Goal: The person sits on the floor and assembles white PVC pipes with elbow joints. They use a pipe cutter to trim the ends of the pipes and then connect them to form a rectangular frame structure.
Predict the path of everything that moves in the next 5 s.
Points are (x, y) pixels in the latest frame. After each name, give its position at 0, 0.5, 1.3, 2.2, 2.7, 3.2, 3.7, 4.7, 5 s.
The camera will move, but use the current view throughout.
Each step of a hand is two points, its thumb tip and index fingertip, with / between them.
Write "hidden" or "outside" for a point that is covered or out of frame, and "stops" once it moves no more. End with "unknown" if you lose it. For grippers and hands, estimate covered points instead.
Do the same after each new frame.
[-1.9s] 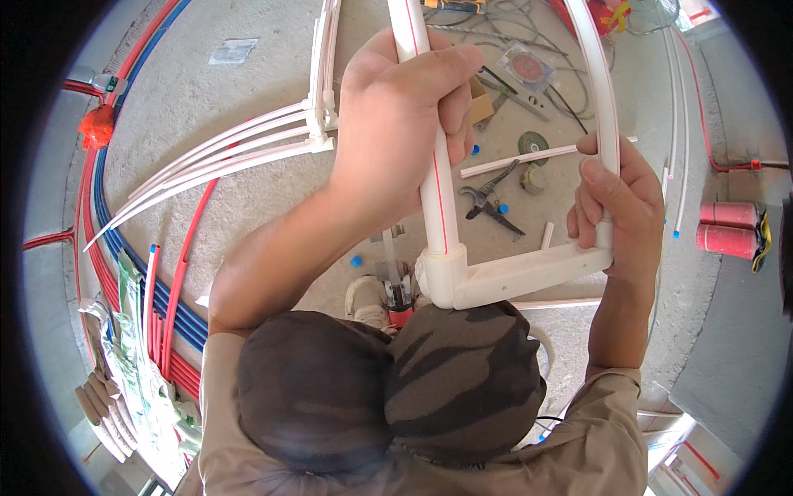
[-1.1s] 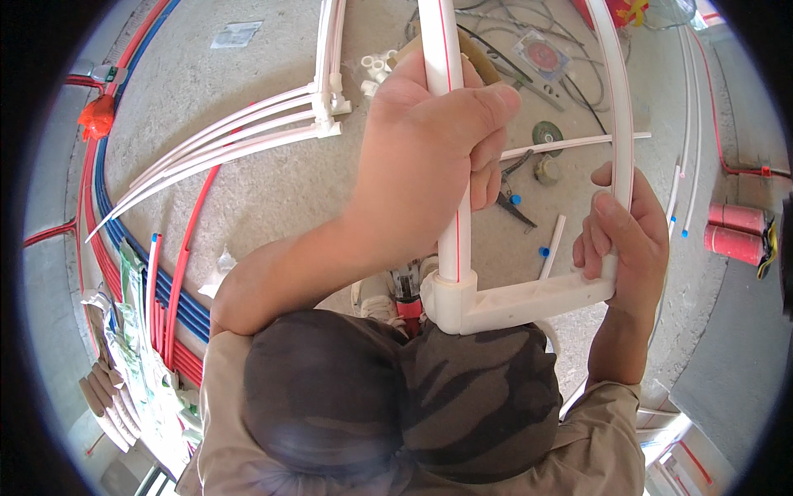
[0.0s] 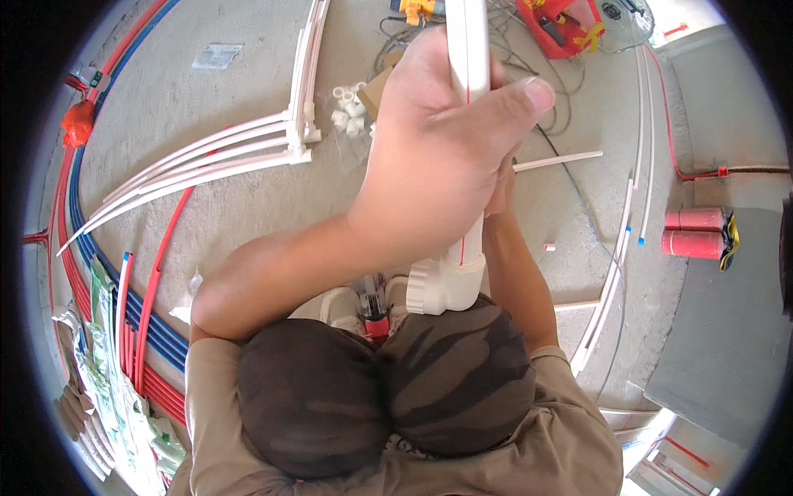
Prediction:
U-shaped white pipe assembly with double elbow fitting: (463, 267) (459, 289) (469, 286) (457, 276) (460, 286) (447, 289) (449, 295) (471, 264) (483, 281)
left hand: (539, 86)/(503, 95) (553, 116)/(513, 120) (565, 122)/(533, 166) (537, 157)/(502, 165) (490, 160)/(494, 179) (458, 172)/(466, 183) (455, 178)/(467, 183) (381, 84)/(373, 152) (409, 105)/(395, 168)
right hand: (469, 143)/(453, 124) (474, 150)/(452, 128) (439, 155)/(447, 121) (458, 138)/(427, 121) (460, 170)/(430, 154) (453, 180)/(419, 173) (461, 183)/(422, 185) (536, 127)/(515, 130) (563, 152)/(540, 147)

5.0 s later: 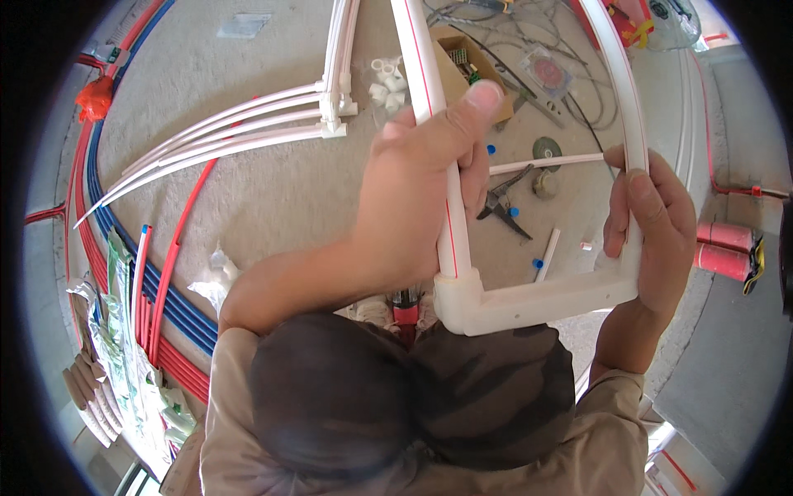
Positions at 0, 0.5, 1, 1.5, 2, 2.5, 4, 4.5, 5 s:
U-shaped white pipe assembly with double elbow fitting: (543, 301) (553, 311) (560, 317) (558, 320) (426, 250) (418, 203) (431, 189) (408, 264) (414, 194)
left hand: (481, 88)/(458, 160) (495, 108)/(467, 167) (513, 116)/(476, 169) (521, 119)/(483, 166) (509, 196)/(469, 154) (483, 144)/(455, 119) (435, 96)/(453, 122) (435, 324)/(436, 204) (371, 231)/(335, 174)
right hand: (640, 167)/(611, 153) (652, 177)/(623, 162) (665, 186)/(638, 162) (669, 192)/(643, 166) (453, 96)/(426, 94) (403, 133)/(381, 126) (422, 160)/(396, 133) (398, 143)/(386, 146) (462, 91)/(456, 73)

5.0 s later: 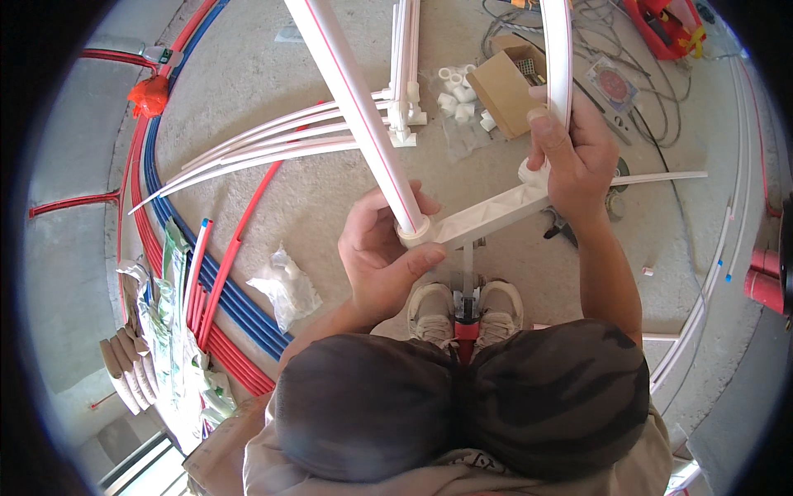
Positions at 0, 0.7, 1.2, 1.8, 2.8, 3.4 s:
U-shaped white pipe assembly with double elbow fitting: (486, 216) (481, 215) (477, 188) (427, 129) (375, 118) hidden
left hand: (442, 254)/(407, 193) (415, 193)/(386, 168) (418, 163)/(417, 175) (373, 134)/(381, 156) (355, 153)/(356, 153) (357, 376)/(358, 381)
right hand: (537, 113)/(529, 91) (556, 152)/(553, 118) (530, 113)/(520, 89) (366, 69)/(384, 74) (337, 77)/(340, 68) (757, 259)/(737, 199)

